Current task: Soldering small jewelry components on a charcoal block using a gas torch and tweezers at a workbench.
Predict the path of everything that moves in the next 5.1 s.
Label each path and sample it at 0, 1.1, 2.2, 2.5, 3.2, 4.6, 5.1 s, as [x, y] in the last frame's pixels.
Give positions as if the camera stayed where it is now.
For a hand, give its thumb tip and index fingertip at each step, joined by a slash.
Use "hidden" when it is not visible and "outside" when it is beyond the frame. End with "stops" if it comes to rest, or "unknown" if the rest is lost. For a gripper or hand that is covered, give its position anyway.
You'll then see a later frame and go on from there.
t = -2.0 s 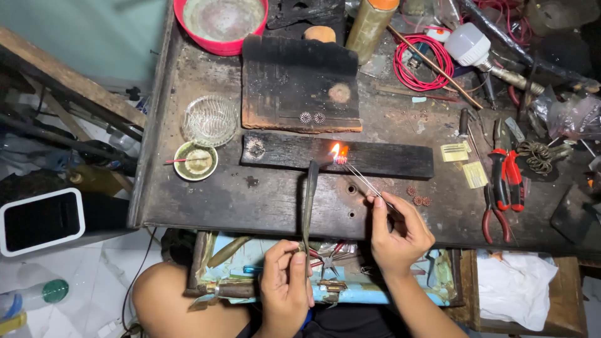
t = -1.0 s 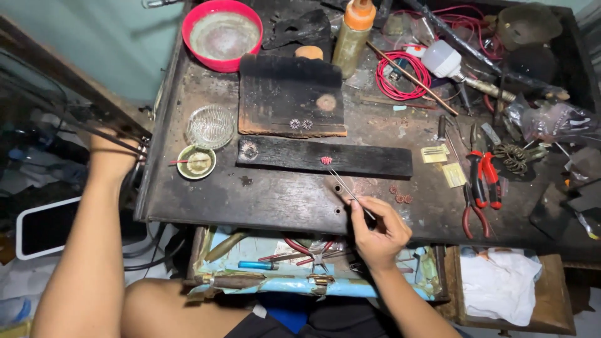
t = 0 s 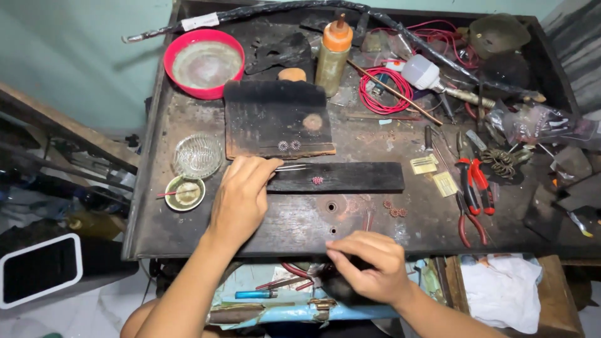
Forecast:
metal tweezers: [282, 168] [290, 162] [343, 206] [341, 209] [340, 210] [372, 207] [367, 207]
small beaded metal jewelry piece: [316, 180] [320, 172] [345, 172] [343, 173] [344, 174] [342, 178] [338, 179]
left hand: [266, 181]/[280, 162] [280, 161]/[289, 158] [347, 227]/[340, 229] [346, 230]/[338, 238] [342, 230]/[338, 236] [395, 229]/[387, 243] [390, 228]/[383, 242]
right hand: [333, 253]/[331, 247] [310, 277]/[306, 275] [355, 238]/[348, 218] [354, 239]/[345, 222] [354, 241]/[344, 222] [392, 225]/[385, 217] [386, 225]/[381, 217]

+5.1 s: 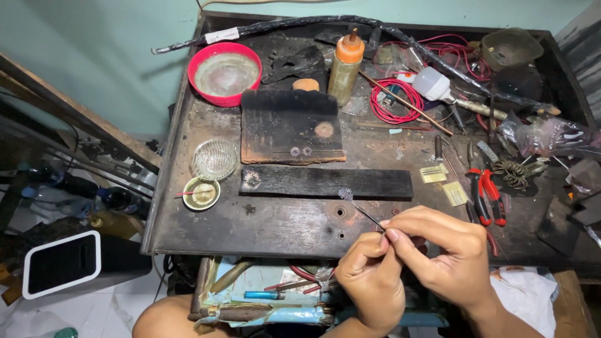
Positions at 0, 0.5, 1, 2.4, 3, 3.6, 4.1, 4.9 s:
metal tweezers: [375, 221] [374, 221] [375, 223] [292, 174] stops
small beaded metal jewelry piece: [345, 193] [344, 194] [345, 194] [325, 182] stops
left hand: [397, 241]/[392, 256] [397, 242]/[391, 257] [393, 245]/[392, 252] [284, 176]/[291, 170] [283, 177]/[289, 171] [289, 181]/[293, 174] [291, 183]/[295, 176] [286, 182]/[291, 176]
right hand: [394, 238]/[389, 230] [393, 239]/[386, 231] [391, 239]/[386, 229] [309, 271]/[313, 272] stops

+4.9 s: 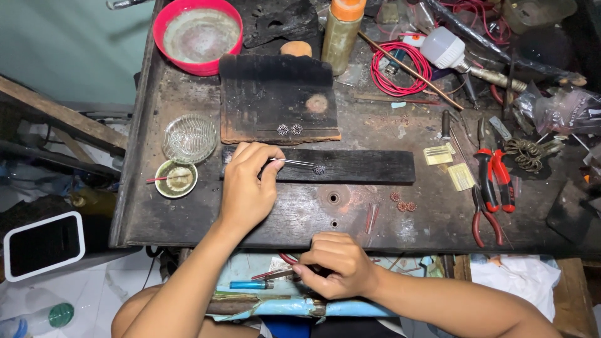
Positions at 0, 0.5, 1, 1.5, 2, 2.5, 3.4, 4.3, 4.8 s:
metal tweezers: [284, 161] [284, 160] [285, 161] [265, 192] [263, 222] [261, 222] [261, 223] [262, 232] [277, 216]
left hand: [275, 165]/[281, 159] [274, 165]/[281, 159] [275, 166]/[281, 160] [255, 200]/[260, 191] [253, 230]/[258, 222] [252, 230]/[257, 221] [252, 230]/[257, 221] [264, 237]/[266, 227] [279, 222]/[272, 222]
right hand: [298, 267]/[304, 267] [299, 266]/[304, 266] [301, 265]/[306, 267] [299, 265]/[303, 265] [296, 263]/[300, 263] [297, 263]/[300, 263] [297, 263]/[300, 263] [295, 287]/[308, 287] [302, 262]/[304, 261]

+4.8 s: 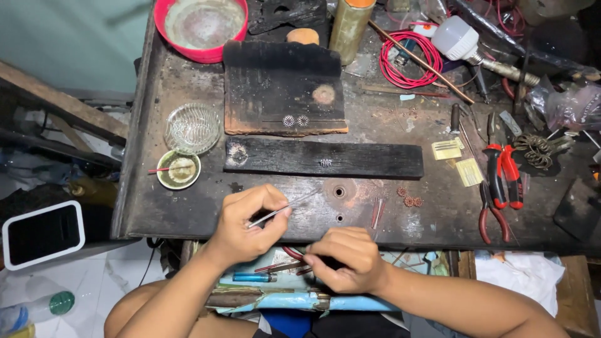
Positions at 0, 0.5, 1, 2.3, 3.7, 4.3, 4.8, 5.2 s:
metal tweezers: [283, 208] [295, 221] [284, 219] [286, 220] [287, 219] [286, 218] [287, 215] [298, 177]
left hand: [285, 214]/[277, 215] [300, 227]/[300, 217] [287, 224]/[286, 215] [290, 224]/[289, 215] [291, 223]/[290, 215] [290, 224]/[288, 215] [290, 221]/[289, 213] [300, 182]/[301, 173]
right hand: [308, 256]/[310, 255] [302, 266]/[304, 225] [296, 270]/[291, 229] [300, 267]/[294, 231] [301, 264]/[295, 229] [301, 264]/[294, 230] [301, 262]/[295, 227] [309, 238]/[314, 191]

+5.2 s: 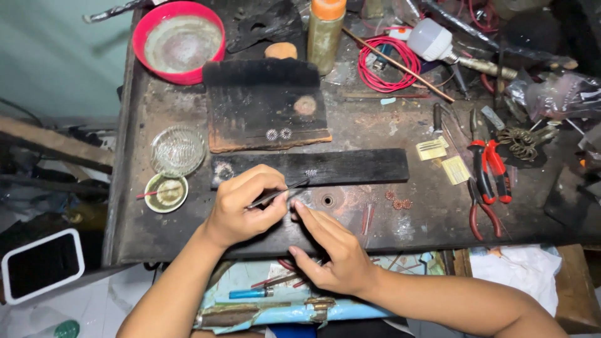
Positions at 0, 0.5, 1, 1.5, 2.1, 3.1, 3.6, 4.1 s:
right hand: [295, 252]/[296, 204] [290, 241]/[296, 184] [287, 242]/[291, 186] stops

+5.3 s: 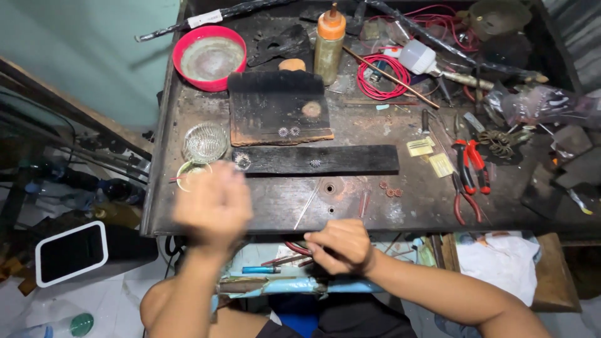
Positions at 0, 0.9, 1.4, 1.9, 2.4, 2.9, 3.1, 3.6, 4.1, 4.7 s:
gas torch with bent nozzle: hidden [30, 241] [211, 196] [299, 219] [350, 226] [339, 228] [340, 230] [340, 231] [320, 231] [288, 219]
blue lighter: [259, 269] [259, 269] [267, 265] [276, 261] [285, 255] [328, 203] [331, 201] [332, 204] hidden hidden
left hand: [233, 173]/[230, 162] [61, 259]/[50, 243] [236, 262]/[233, 249] [264, 266]/[265, 254] [291, 247]/[289, 251] [319, 174]/[333, 207] [317, 176]/[340, 192] [320, 183]/[340, 197] [299, 266]/[288, 254] [288, 261]/[291, 252]
right hand: [311, 244]/[307, 238] [321, 220]/[318, 201] [245, 270]/[235, 233] [295, 274]/[287, 255] [336, 283]/[362, 238] [328, 291]/[344, 249] [328, 293]/[345, 250] [325, 294]/[348, 249] [309, 293]/[330, 248] [287, 324]/[282, 317]

